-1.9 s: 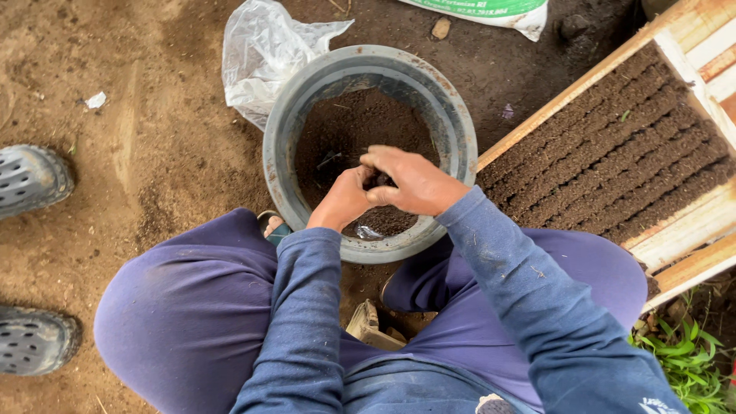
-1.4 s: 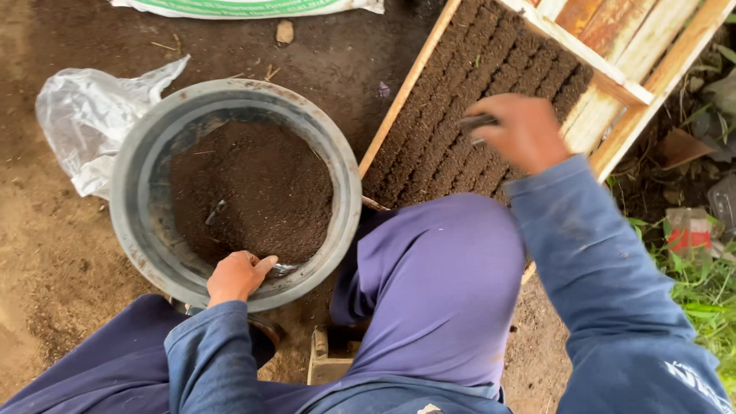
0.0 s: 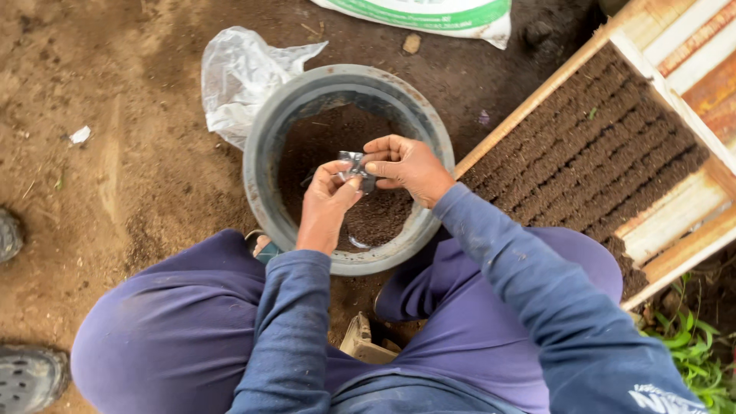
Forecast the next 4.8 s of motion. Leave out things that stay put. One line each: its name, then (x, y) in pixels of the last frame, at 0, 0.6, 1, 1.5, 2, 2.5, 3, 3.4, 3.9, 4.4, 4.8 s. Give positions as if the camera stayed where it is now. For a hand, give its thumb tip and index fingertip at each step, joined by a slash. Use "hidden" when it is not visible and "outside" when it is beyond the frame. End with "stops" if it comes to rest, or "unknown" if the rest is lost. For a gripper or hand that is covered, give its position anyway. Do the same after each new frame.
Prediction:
small clear plastic seedling bag: (357, 170) (359, 175) (326, 196) (351, 194) (354, 190) (345, 185) (358, 191) (356, 191) (600, 173) (632, 250) hidden
left hand: (358, 180)/(349, 165) (359, 172)/(360, 181) (315, 192)/(330, 191) (352, 197)/(349, 188) (350, 187)/(348, 173) (360, 199)/(350, 180) (371, 197)/(359, 175) (379, 196)/(370, 184) (372, 243)/(335, 244) (363, 236)/(334, 230) (346, 233)/(344, 240)
right hand: (365, 168)/(366, 150) (361, 183)/(368, 181) (337, 196)/(348, 173) (353, 135)/(345, 147) (373, 191)/(357, 190) (367, 203)/(373, 179) (363, 126)/(360, 152) (341, 207)/(338, 173) (593, 175)/(592, 160) (643, 257)/(628, 244) (624, 253)/(622, 236)

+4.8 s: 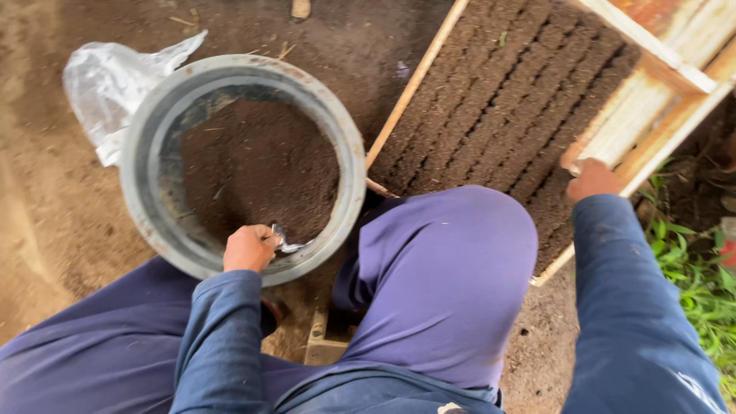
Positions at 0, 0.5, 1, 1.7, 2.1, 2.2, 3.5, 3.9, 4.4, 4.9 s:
small clear plastic seedling bag: (277, 236) (257, 200) (253, 201) (249, 196) (248, 217) (244, 220) (271, 197) (250, 201) (251, 187) (252, 198)
left hand: (276, 240)/(277, 247) (248, 207)/(241, 192) (236, 187)/(237, 187) (219, 187)/(225, 177) (234, 214)/(244, 209) (227, 211)/(242, 210) (239, 199)/(244, 176) (270, 205)/(266, 186) (269, 195)/(264, 197) (268, 202)/(264, 182)
right hand: (578, 182)/(575, 164) (286, 176)/(307, 155) (245, 194)/(252, 183) (247, 196)/(261, 188) (286, 160)/(288, 138) (295, 173)/(302, 148) (302, 188)/(291, 192) (269, 200)/(228, 195) (239, 171)/(252, 177) (285, 193)/(285, 191)

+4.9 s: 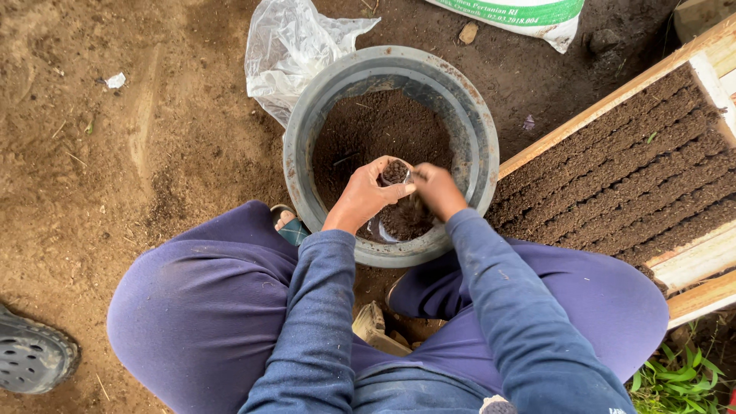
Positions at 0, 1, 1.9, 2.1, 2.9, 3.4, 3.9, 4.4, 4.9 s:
small clear plastic seedling bag: (394, 175) (423, 188) (652, 294) hidden hidden hidden hidden hidden hidden
small clear plastic seedling bag: hidden hidden hidden hidden (373, 194) (419, 179) (406, 169) (381, 175) (368, 182)
left hand: (412, 184)/(408, 165) (426, 205)/(418, 178) (350, 218)/(344, 216) (349, 211)/(342, 209) (370, 198)/(368, 186) (415, 179)/(416, 168) (405, 154)/(403, 151) (384, 170)/(388, 173) (348, 176)/(363, 176)
right hand: (410, 181)/(407, 179) (430, 199)/(429, 184) (657, 296)/(657, 283) (655, 303)/(653, 280) (643, 252)/(638, 254) (633, 186)/(628, 190) (404, 152)/(408, 138) (382, 187)/(389, 183) (364, 190)/(372, 180)

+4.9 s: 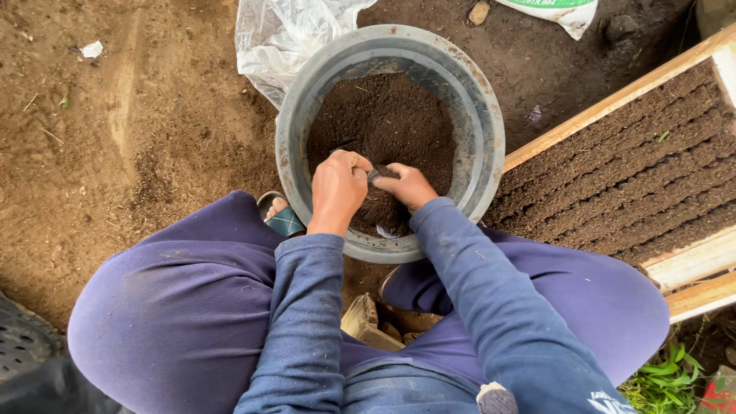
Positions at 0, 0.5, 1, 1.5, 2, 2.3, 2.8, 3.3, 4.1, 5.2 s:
small clear plastic seedling bag: (373, 176) (383, 178) (393, 176) (382, 163) (393, 172) (395, 175) (453, 184) (693, 256) hidden hidden
small clear plastic seedling bag: hidden hidden hidden hidden hidden hidden hidden (368, 208) (378, 175) (395, 157)
left hand: (352, 169)/(368, 169) (382, 185)/(380, 172) (388, 176)/(391, 156) (397, 182)/(392, 167) (406, 188)/(396, 159) (412, 193)/(405, 163) (403, 193)/(396, 176) (371, 225)/(356, 215) (375, 173)/(370, 182) (394, 158)/(398, 162)
right hand: (367, 182)/(375, 171) (398, 120)/(386, 134) (416, 184)/(399, 179) (395, 176)/(402, 146) (431, 100)/(423, 129) (393, 129)/(393, 160) (452, 193)/(449, 171) (694, 259)/(694, 248) (656, 189)/(652, 184) (393, 169)/(403, 169)

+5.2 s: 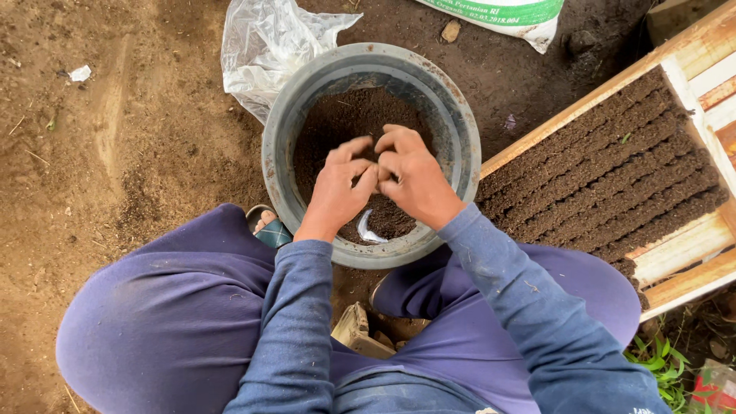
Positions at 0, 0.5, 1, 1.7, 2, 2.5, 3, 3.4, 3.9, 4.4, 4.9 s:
small clear plastic seedling bag: (375, 168) (343, 184) (364, 181) (372, 172) (364, 171) (374, 182) (380, 189) (546, 178) (652, 272) hidden hidden
small clear plastic seedling bag: hidden hidden hidden hidden hidden hidden hidden hidden (350, 216) (378, 186) (400, 157)
left hand: (374, 169)/(378, 173) (327, 175)/(344, 178) (362, 184)/(359, 171) (366, 180)/(362, 150) (377, 190)/(372, 180) (386, 194)/(383, 174) (383, 197)/(383, 181) (375, 218)/(363, 205) (348, 223)/(344, 221) (369, 188)/(364, 175) (396, 166)/(388, 147)
right hand: (374, 180)/(383, 179) (349, 157)/(368, 147) (381, 119)/(367, 130) (398, 177)/(388, 172) (382, 181)/(386, 152) (398, 112)/(396, 140) (372, 210)/(362, 164) (544, 187)/(544, 166) (654, 276)/(653, 266) (638, 244)/(637, 235) (407, 154)/(410, 130)

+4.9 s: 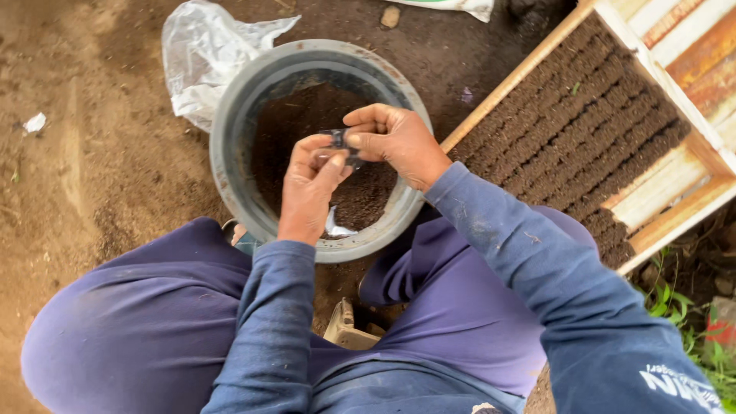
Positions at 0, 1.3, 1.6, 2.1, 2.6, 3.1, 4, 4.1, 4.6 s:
small clear plastic seedling bag: (343, 147) (318, 188) (326, 181) (335, 173) (328, 167) (325, 176) (338, 175) stops
left hand: (341, 156)/(330, 138) (308, 184)/(317, 174) (327, 180)/(321, 169) (322, 170)/(327, 148) (344, 180)/(324, 161) (338, 182)/(334, 171) (356, 184)/(341, 164) stops
right hand: (346, 142)/(348, 120) (343, 150)/(348, 149) (323, 123)/(317, 134) (357, 180)/(341, 168) (351, 180)/(357, 168) (325, 163)/(328, 163) (354, 105)/(347, 123) (338, 94)/(334, 121) (321, 193)/(315, 151)

